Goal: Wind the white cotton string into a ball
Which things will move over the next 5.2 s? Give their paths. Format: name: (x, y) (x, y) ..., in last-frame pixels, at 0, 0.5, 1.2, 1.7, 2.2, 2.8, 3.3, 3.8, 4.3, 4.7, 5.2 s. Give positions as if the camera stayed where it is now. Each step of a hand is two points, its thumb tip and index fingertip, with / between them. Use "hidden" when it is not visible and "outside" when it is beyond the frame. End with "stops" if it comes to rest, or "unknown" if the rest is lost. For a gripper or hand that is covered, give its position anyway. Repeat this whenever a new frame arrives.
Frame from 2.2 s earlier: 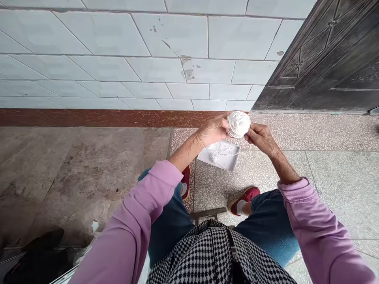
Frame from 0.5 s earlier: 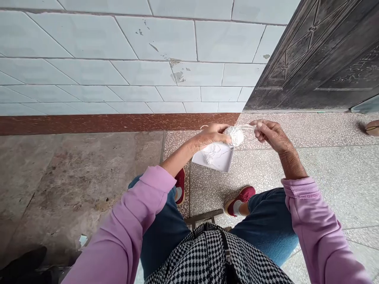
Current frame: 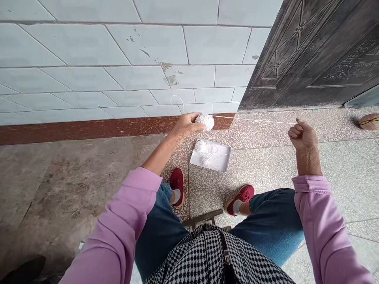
large white cotton string ball: (205, 122) (208, 122) (214, 119) (229, 134) (218, 118) (199, 104) (229, 139) (227, 137) (226, 136) (225, 136) (234, 141)
left hand: (206, 127)/(208, 119) (206, 128)/(210, 117) (217, 124)/(213, 113) (226, 139)/(229, 129) (221, 121)/(215, 114) (196, 104)/(198, 95) (226, 144)/(233, 134) (222, 148)/(232, 130) (215, 139)/(231, 128) (215, 140)/(232, 131) (222, 143)/(240, 134)
right hand: (297, 116)/(302, 123) (272, 132)/(273, 132) (214, 138)/(215, 147) (233, 125)/(237, 135) (223, 137)/(222, 138) (229, 135)/(235, 131) (234, 133)/(236, 128) (237, 130)/(238, 134) (231, 132)/(237, 140) (233, 129)/(238, 135) (236, 130)/(243, 138)

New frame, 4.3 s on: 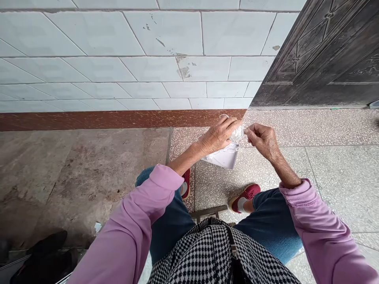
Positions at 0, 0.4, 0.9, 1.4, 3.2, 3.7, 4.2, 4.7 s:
large white cotton string ball: (237, 133) (236, 133) (245, 138) (238, 132) (219, 96) (177, 85) (178, 91) (225, 106)
left hand: (226, 136)/(242, 125) (225, 136)/(244, 128) (233, 140)/(252, 132) (229, 135)/(246, 126) (216, 89)/(222, 90) (175, 73)/(182, 79) (176, 83)/(174, 86) (225, 103)/(226, 102)
right hand: (243, 129)/(249, 137) (246, 126)/(250, 132) (249, 127)/(255, 135) (254, 132)/(258, 139) (319, 183)/(318, 186) unknown

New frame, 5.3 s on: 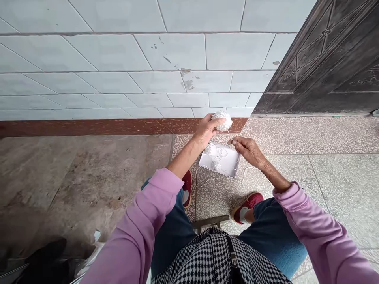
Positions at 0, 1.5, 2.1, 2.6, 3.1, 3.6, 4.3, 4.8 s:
large white cotton string ball: (222, 121) (235, 143) (222, 114) (132, 94) (169, 101) (223, 117) (242, 139) (225, 128)
left hand: (226, 121)/(221, 117) (238, 143)/(233, 136) (214, 112)/(220, 103) (126, 90)/(137, 91) (164, 100)/(163, 97) (225, 116)/(223, 114) (241, 135)/(242, 132) (226, 137)/(226, 122)
right hand: (229, 143)/(228, 148) (244, 133)/(251, 141) (245, 132)/(245, 138) (264, 143)/(266, 147) (266, 140)/(267, 141) (224, 132)/(222, 139) (245, 125)/(248, 135) (231, 139)/(233, 146)

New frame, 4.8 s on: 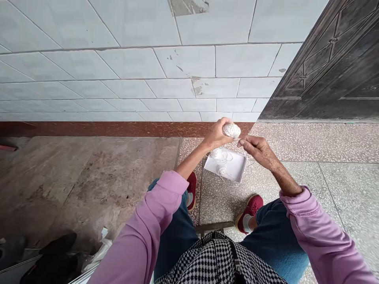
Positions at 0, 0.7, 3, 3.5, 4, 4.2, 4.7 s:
large white cotton string ball: (232, 131) (204, 104) (215, 105) (209, 108) (203, 112) (233, 119) (242, 124)
left hand: (232, 140)/(232, 125) (201, 104)/(200, 98) (213, 101)/(212, 96) unknown
right hand: (238, 142)/(239, 149) (246, 139)/(247, 146) (247, 127)/(246, 134) (311, 146)/(314, 151) (277, 138)/(279, 139) (247, 124)/(245, 121) (243, 139)/(242, 147)

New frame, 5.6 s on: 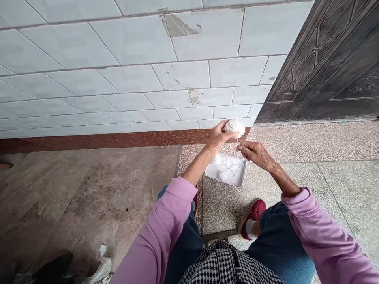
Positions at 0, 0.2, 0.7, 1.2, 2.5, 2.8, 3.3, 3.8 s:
large white cotton string ball: (235, 129) (235, 135) (244, 151) (238, 154) (226, 129) (244, 150) (214, 115) (159, 109)
left hand: (240, 134)/(235, 123) (238, 143)/(238, 128) (240, 154)/(249, 143) (232, 157)/(245, 149) (233, 136)/(227, 121) (248, 147)/(248, 144) (209, 114)/(215, 105) (149, 103)/(158, 107)
right hand: (237, 147)/(240, 154) (244, 144)/(245, 152) (251, 141)/(254, 144) (251, 142)/(253, 148) (241, 150)/(237, 153) (257, 135)/(261, 143) (248, 150)/(250, 153) (267, 152)/(266, 153)

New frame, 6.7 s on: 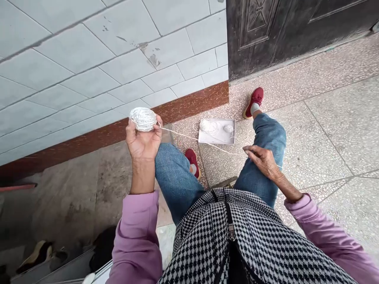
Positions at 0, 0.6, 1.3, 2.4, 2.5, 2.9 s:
large white cotton string ball: (143, 119) (144, 113) (149, 110) (161, 119) (162, 119) (166, 117)
left hand: (129, 114)/(137, 114) (130, 105)/(138, 109) (136, 105)/(145, 107) (152, 114)/(158, 113) (154, 114)/(159, 113) (158, 113)/(164, 112)
right hand: (245, 152)/(242, 147) (235, 161)/(232, 158) (233, 159)/(232, 157) (240, 157)/(248, 166) (241, 162)/(249, 170) (241, 166)/(238, 170)

